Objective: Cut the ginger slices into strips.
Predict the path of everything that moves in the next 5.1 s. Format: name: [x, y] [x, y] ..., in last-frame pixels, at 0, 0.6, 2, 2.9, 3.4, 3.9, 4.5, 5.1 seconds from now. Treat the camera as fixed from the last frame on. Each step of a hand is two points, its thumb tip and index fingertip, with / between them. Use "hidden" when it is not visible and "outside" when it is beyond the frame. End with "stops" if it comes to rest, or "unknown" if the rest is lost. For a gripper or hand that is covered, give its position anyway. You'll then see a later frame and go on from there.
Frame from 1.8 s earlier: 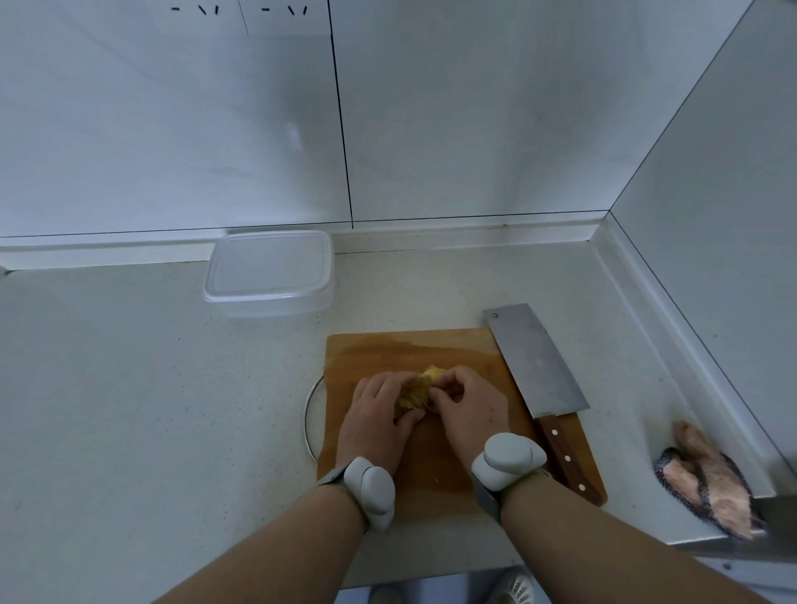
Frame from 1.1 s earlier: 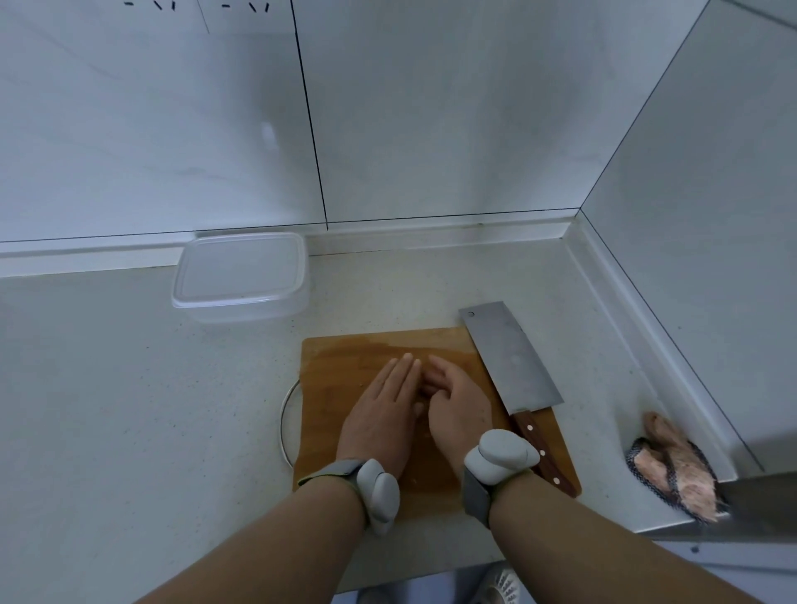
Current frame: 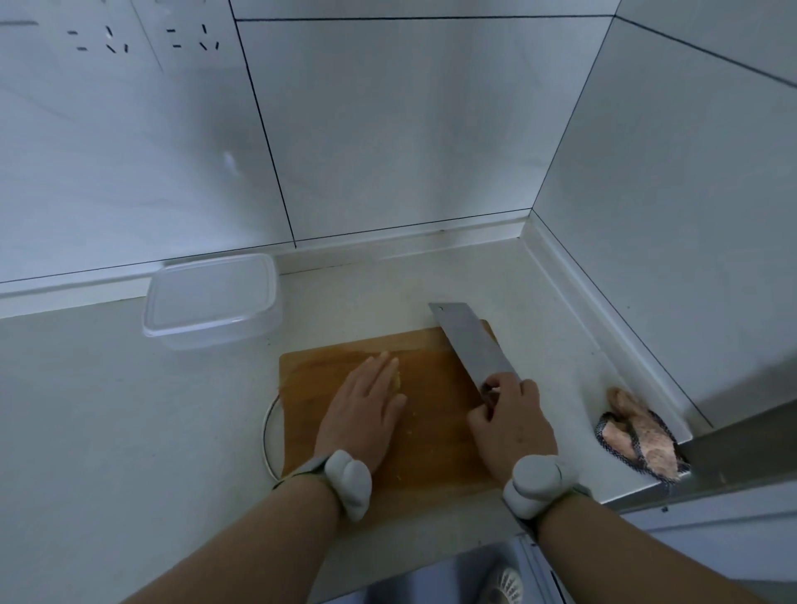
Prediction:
steel cleaver with wooden handle: [482, 362] [423, 368] [399, 375] [404, 379] [394, 374] [396, 369] [402, 377] [381, 369]
left hand: [403, 387]/[395, 351] [396, 393]/[401, 384] [396, 392]/[396, 382] stops
right hand: [480, 403]/[488, 385] [453, 387]/[456, 408] [443, 388]/[428, 384] [448, 389]/[439, 392] [440, 388]/[427, 385] [438, 382]/[427, 389] [443, 393]/[437, 398] [426, 380]/[414, 381]

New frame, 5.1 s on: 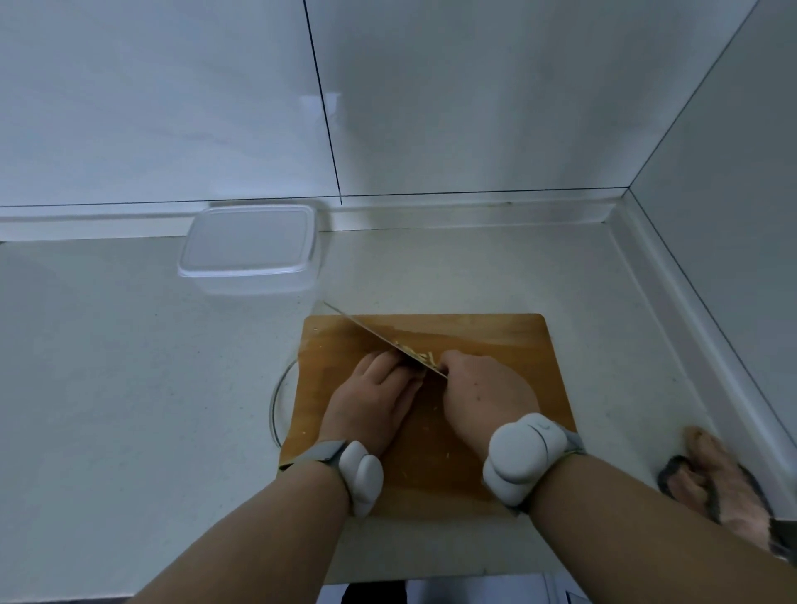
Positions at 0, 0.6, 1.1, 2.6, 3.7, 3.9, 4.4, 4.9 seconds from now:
steel cleaver with wooden handle: [406, 352] [427, 366] [396, 345] [389, 346] [415, 362] [394, 351] [417, 354] [430, 370]
right hand: [455, 373]/[442, 371] [479, 400]/[467, 400] [439, 368]/[432, 370] [429, 366]/[424, 369] [463, 392]/[451, 395] [439, 372]/[429, 371] [459, 385]/[449, 393] [477, 404]/[465, 406]

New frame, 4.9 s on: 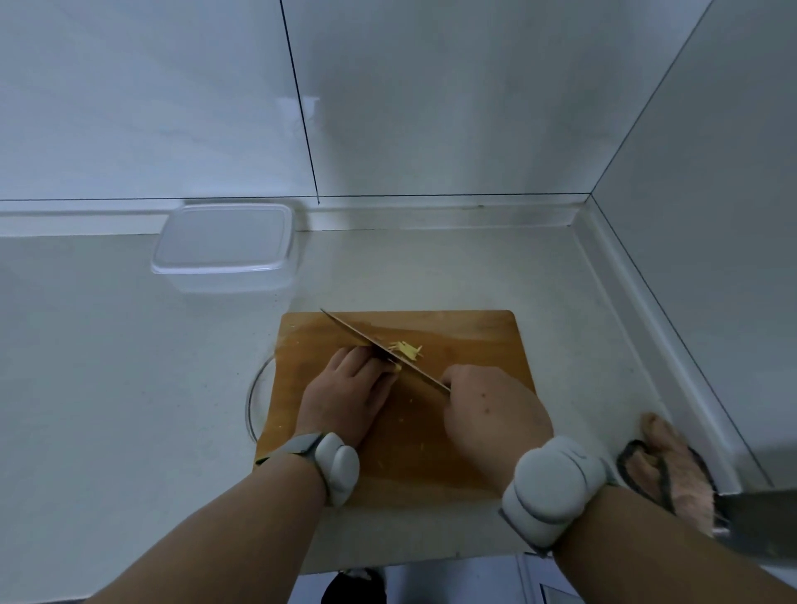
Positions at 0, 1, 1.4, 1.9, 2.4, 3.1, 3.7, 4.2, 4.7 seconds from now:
steel cleaver with wooden handle: [405, 362] [372, 343] [403, 353] [400, 365] [371, 350] [406, 365] [389, 364] [371, 350] [402, 365]
right hand: [449, 394]/[439, 397] [415, 366]/[408, 375] [441, 379]/[431, 390] [447, 393]/[437, 395] [415, 371]/[405, 375] [448, 393]/[437, 399] [433, 389]/[424, 389] [417, 374]/[409, 380] [447, 392]/[437, 397]

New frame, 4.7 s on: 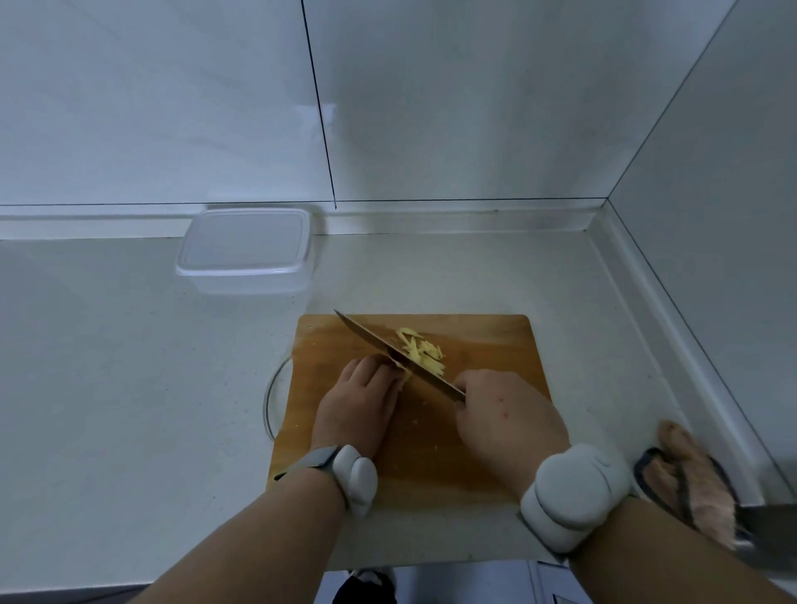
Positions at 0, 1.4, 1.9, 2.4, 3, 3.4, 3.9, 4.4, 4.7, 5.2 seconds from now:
steel cleaver with wooden handle: [416, 367] [403, 362] [411, 364] [400, 359] [403, 354] [412, 363] [395, 358] [384, 350] [388, 352] [405, 366]
left hand: [401, 377]/[396, 373] [401, 377]/[396, 371] [401, 377]/[396, 372] [401, 377]/[397, 371] [401, 377]/[396, 372] [397, 377]/[394, 373] [399, 377]/[397, 371] [382, 385]/[382, 376] [387, 384]/[387, 378] [391, 381]/[388, 372]
right hand: [461, 395]/[451, 400] [448, 394]/[436, 396] [455, 391]/[447, 396] [447, 388]/[439, 395] [440, 387]/[432, 395] [455, 388]/[446, 395] [441, 384]/[434, 394] [429, 374]/[418, 384] [433, 379]/[423, 391] [451, 395]/[443, 400]

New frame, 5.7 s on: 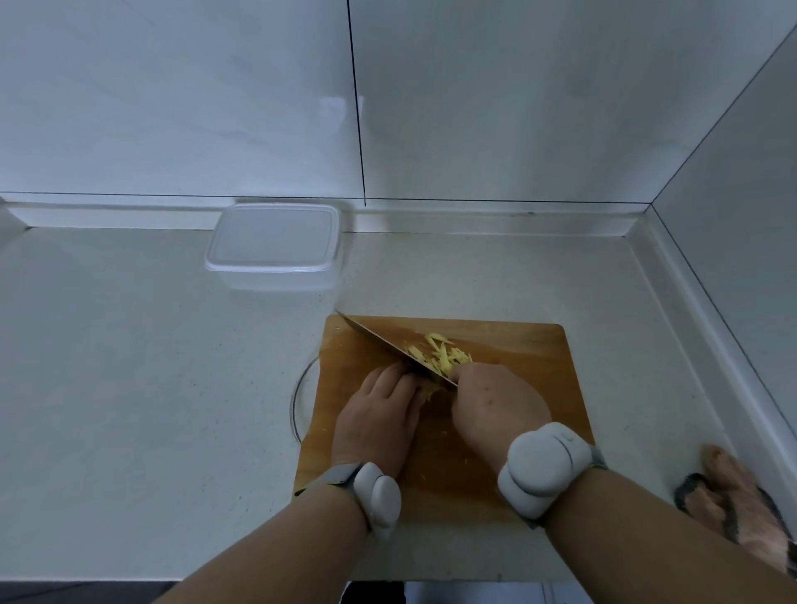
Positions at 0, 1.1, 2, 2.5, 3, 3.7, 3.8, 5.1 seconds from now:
steel cleaver with wooden handle: [416, 361] [433, 377] [414, 360] [435, 377] [414, 363] [437, 374] stops
yellow ginger slices: [436, 359] [443, 366] [436, 359] [445, 365] [435, 359] [448, 365] stops
right hand: [464, 391]/[453, 398] [485, 412]/[475, 418] [462, 397]/[451, 405] [483, 408]/[476, 414] [464, 396]/[453, 406] [481, 408]/[472, 412] stops

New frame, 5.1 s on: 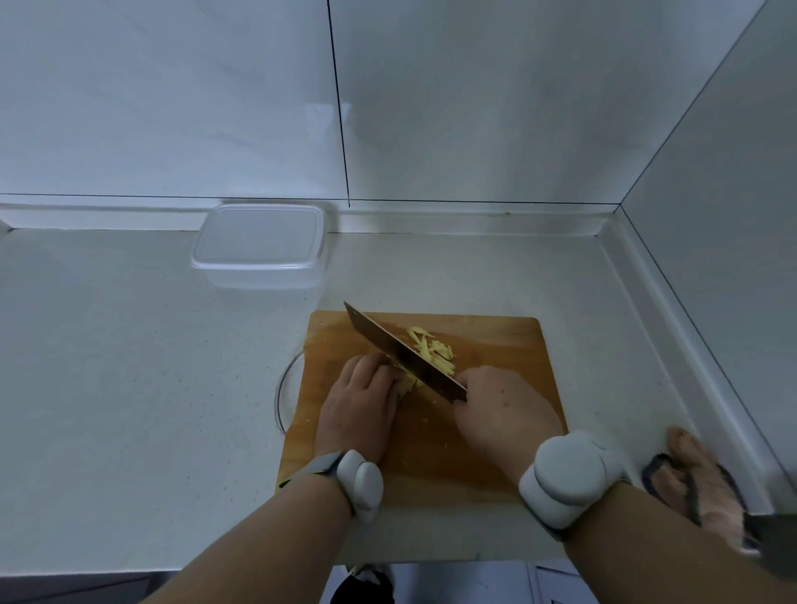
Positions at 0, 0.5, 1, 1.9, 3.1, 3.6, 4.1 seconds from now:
steel cleaver with wooden handle: [421, 366] [407, 365] [386, 354] [408, 368] [399, 360] stops
yellow ginger slices: [431, 356] [422, 355] [413, 352] [420, 356] [421, 352] [408, 358] [405, 363]
left hand: [398, 380]/[395, 375] [398, 380]/[395, 375] [397, 380]/[393, 372] [397, 381]/[393, 375] [398, 381]/[397, 377] [377, 378]/[366, 358] [389, 398]/[378, 366]
right hand: [461, 398]/[452, 401] [455, 396]/[447, 402] [434, 382]/[424, 392] [457, 401]/[449, 406] [445, 393]/[436, 402] [444, 391]/[443, 398] [445, 389]/[444, 391]

